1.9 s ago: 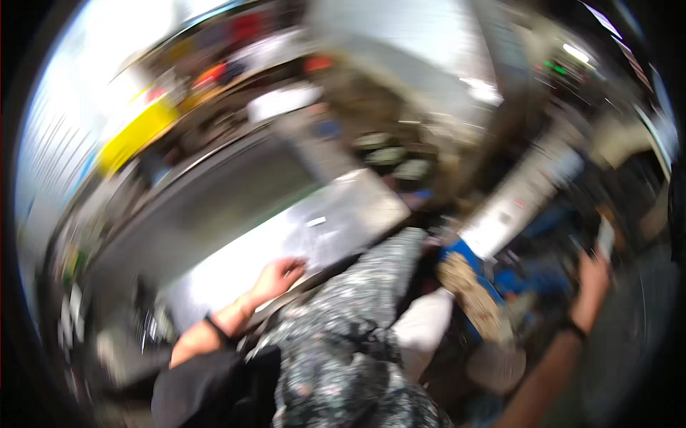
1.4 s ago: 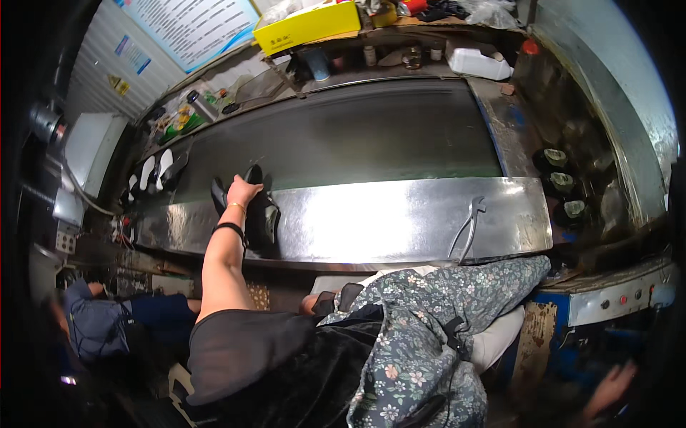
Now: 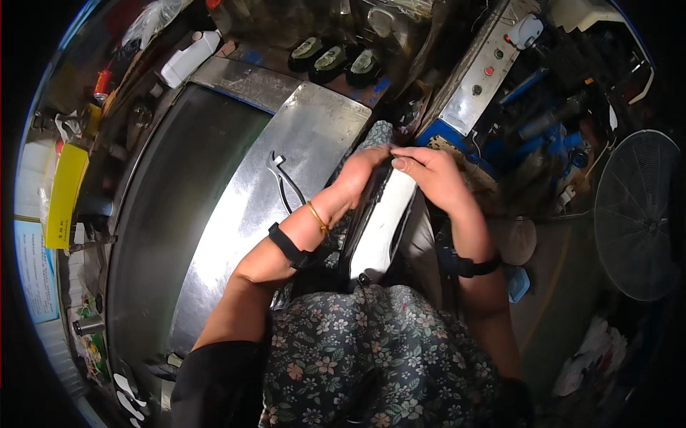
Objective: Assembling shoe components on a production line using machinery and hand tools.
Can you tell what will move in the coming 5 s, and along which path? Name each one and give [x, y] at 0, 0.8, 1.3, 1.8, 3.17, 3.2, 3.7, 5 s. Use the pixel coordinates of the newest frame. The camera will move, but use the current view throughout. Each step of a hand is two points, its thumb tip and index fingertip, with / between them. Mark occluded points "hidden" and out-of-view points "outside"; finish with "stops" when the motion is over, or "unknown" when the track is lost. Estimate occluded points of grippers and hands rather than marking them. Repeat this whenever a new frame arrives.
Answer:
black patent shoe on a last with white insole: hidden hidden [603, 147] [603, 147] [603, 147] [603, 147] [546, 112] [284, 45]
black patent shoe on a last with white insole: [382, 223] [358, 216] [367, 217] [335, 215] [257, 182] stops
left hand: [385, 148]/[398, 156] [364, 179]/[358, 160] [347, 150]/[365, 153] [323, 213]/[308, 194] [264, 240]/[247, 195] [260, 248]/[242, 200] [329, 177]/[353, 185] [273, 184]/[254, 145]
right hand: [393, 163]/[394, 153] [374, 194]/[364, 211] [367, 213]/[382, 189] [339, 212]/[360, 185] [509, 116]/[510, 113] [533, 119]/[536, 115] [535, 158]/[575, 132] [402, 202]/[402, 193]

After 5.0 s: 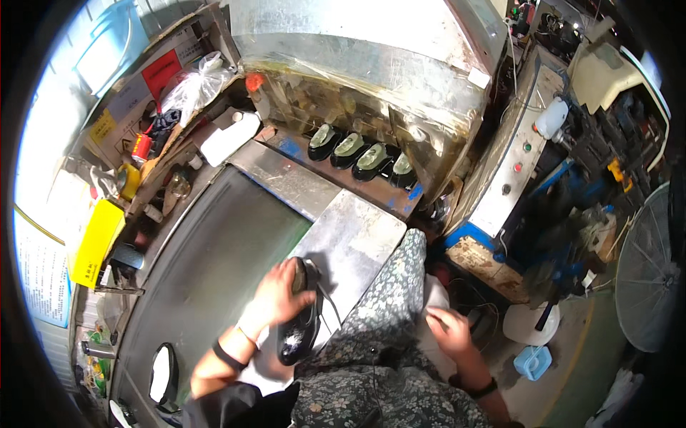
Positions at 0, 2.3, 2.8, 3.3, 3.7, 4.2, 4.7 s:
black patent shoe on a last with white insole: [298, 312] hidden hidden [620, 244] stops
black patent shoe on a last with white insole: [163, 376] [163, 376] [190, 366] [286, 358] [407, 360] [407, 334] [394, 332]
left hand: [311, 298]/[294, 259] [220, 367]/[202, 360] [190, 346]/[180, 344] [240, 360]/[213, 323] [414, 282]/[425, 293] [411, 297]/[412, 274] [399, 300]/[395, 280]

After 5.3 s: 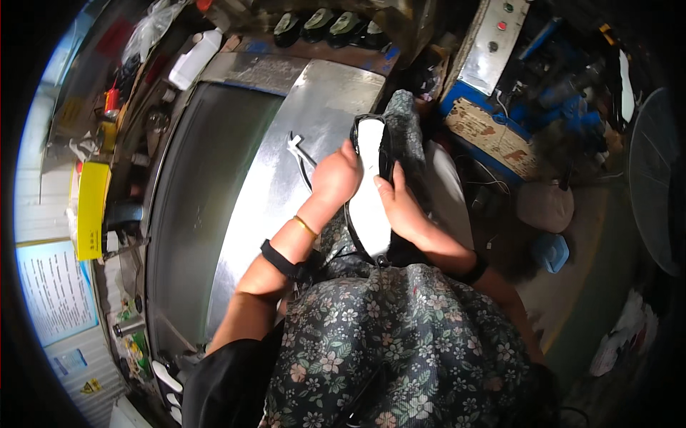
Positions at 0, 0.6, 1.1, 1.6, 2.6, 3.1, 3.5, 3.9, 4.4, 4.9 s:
black patent shoe on a last with white insole: [623, 86] [623, 86] [623, 86] [623, 86] [282, 102] [248, 24] [268, 21] stops
black patent shoe on a last with white insole: [370, 190] [367, 188] [363, 186] [301, 174] [294, 207] [294, 207] [294, 207] [287, 179] [605, 78] [622, 79]
left hand: [346, 139]/[353, 153] [324, 141]/[359, 151] [355, 144]/[347, 135] [298, 203]/[296, 172] [258, 119]/[278, 113] [252, 39]/[239, 28] [272, 102]/[269, 92] [274, 160]/[266, 155] [373, 201]/[371, 174] [373, 206]/[374, 188]
right hand: [376, 177]/[388, 161] [383, 170]/[387, 159] [361, 106]/[351, 106] [454, 65]/[451, 61] [397, 146]/[377, 119] [451, 201]/[454, 194] [440, 180]/[440, 175] [331, 185]/[330, 159] [602, 120]/[625, 95] [620, 104]/[623, 78]

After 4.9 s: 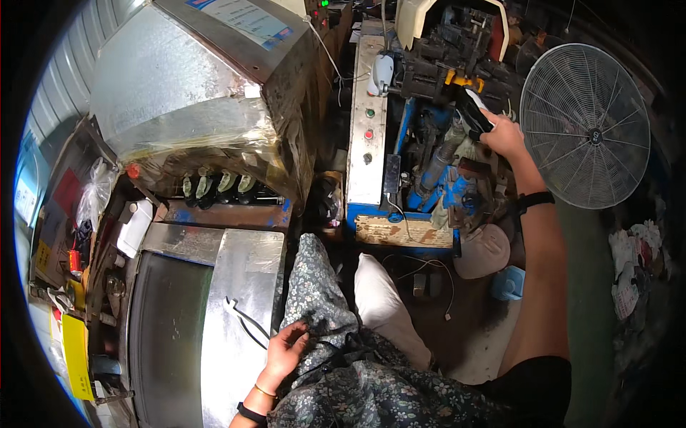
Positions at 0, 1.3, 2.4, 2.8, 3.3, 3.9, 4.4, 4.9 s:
black patent shoe on a last with white insole: hidden outside [217, 392] [293, 350] [290, 334] [297, 334] [279, 339] [293, 333]
left hand: [307, 338]/[303, 325] outside [261, 335]/[250, 311] [313, 277]/[321, 278] [294, 300]/[283, 284] [284, 302]/[287, 281] [286, 323]/[268, 309] [282, 267]/[294, 276]

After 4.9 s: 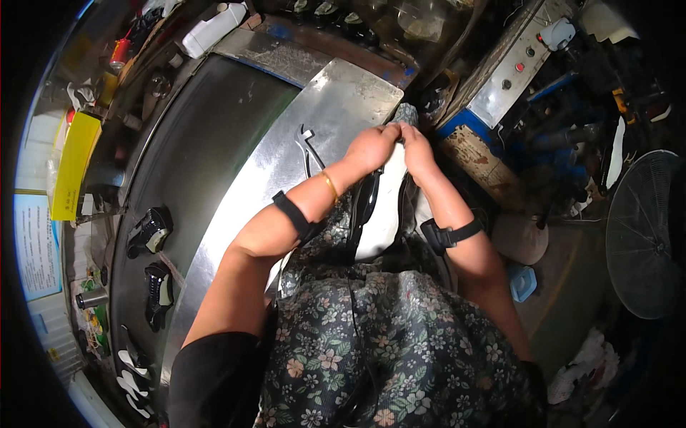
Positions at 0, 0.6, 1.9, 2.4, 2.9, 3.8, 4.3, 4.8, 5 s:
black patent shoe on a last with white insole: [613, 153] [613, 153] [396, 245] [380, 63] [375, 49] stops
black patent shoe on a last with white insole: [382, 199] [363, 185] [284, 160] [279, 157] [558, 104] [628, 138] hidden hidden hidden
black patent shoe on a last with white insole: [150, 232] [150, 232] [150, 232] [150, 232] [150, 232] [150, 232] [150, 232] [174, 203] [192, 182]
left hand: [396, 121]/[395, 137] [355, 201]/[331, 171] [383, 230]/[373, 184] [286, 139]/[272, 126] [368, 202]/[369, 168] [363, 217]/[364, 202] [219, 204]/[199, 194] [152, 214]/[141, 204] [171, 202]/[159, 192]
right hand: [406, 122]/[392, 127] [407, 103]/[390, 102] [429, 244]/[410, 217] [379, 91]/[394, 73] [541, 169]/[562, 131] [598, 147]/[615, 134] unknown

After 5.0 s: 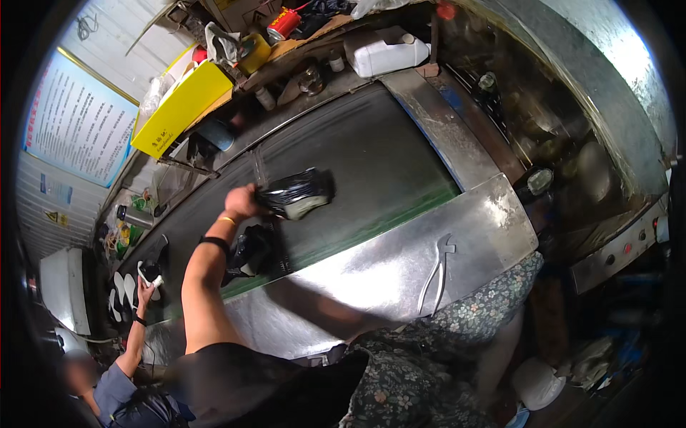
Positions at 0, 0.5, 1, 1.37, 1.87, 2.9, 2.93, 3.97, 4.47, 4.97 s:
black patent shoe on a last with white insole: [292, 195] [401, 253] outside [534, 402] [507, 376] [498, 380] [500, 379] [493, 366] [504, 403] [446, 298]
left hand: [266, 211]/[256, 192] [363, 235]/[379, 233] [521, 307]/[520, 321] [531, 331]/[534, 312] [506, 321]/[512, 299] [479, 321]/[478, 295] [484, 311]/[481, 294] [523, 280]/[512, 285] [461, 365]/[460, 314] [408, 307]/[413, 275]
right hand: [526, 371]/[540, 366] [535, 319]/[540, 306] [508, 359]/[525, 348] [513, 348]/[529, 328] [506, 329]/[486, 323] [492, 338]/[487, 323] [493, 338]/[487, 322] [531, 283]/[519, 280] [550, 306]/[518, 290] unknown

